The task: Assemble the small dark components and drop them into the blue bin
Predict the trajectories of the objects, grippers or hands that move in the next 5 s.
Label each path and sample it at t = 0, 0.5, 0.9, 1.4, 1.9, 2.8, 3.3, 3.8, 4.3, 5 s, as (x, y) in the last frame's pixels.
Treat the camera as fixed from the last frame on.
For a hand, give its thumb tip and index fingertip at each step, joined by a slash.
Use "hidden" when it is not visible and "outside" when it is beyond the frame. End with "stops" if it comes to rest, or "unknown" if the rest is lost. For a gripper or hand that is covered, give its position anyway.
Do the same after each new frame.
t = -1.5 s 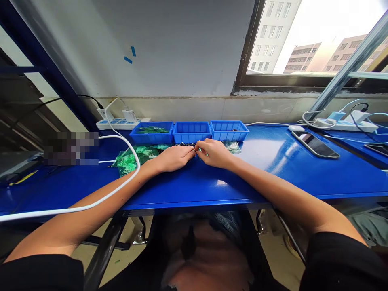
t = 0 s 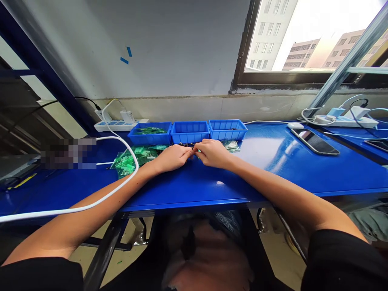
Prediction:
left hand: (194, 152)/(191, 161) (194, 150)/(189, 161) (193, 151)/(189, 163) (196, 153)/(193, 164) (195, 152)/(190, 157) (194, 152)/(191, 156) (193, 154)/(193, 157) (193, 155)/(192, 158) (194, 151)/(192, 156) (194, 148)/(191, 153)
right hand: (197, 153)/(195, 154) (197, 151)/(195, 153) (197, 151)/(196, 154) (196, 153)/(196, 156) (197, 150)/(196, 152) (196, 149)/(195, 147) (197, 152)/(194, 151) (197, 153)/(194, 151) (196, 150)/(194, 148) (195, 148)/(192, 145)

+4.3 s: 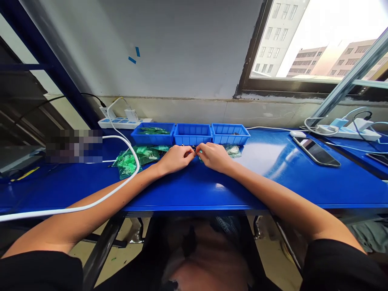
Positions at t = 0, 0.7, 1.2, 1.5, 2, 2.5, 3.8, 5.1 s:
left hand: (195, 154)/(193, 159) (196, 151)/(192, 155) (196, 154)/(193, 152) (195, 151)/(192, 154) (194, 149)/(193, 158) (194, 150)/(193, 154) (185, 151)/(189, 149) (192, 156)/(193, 155)
right hand: (197, 153)/(195, 151) (196, 151)/(194, 148) (197, 151)/(195, 150) (197, 152)/(194, 148) (196, 152)/(194, 152) (195, 151)/(195, 151) (200, 147)/(201, 143) (197, 156)/(196, 153)

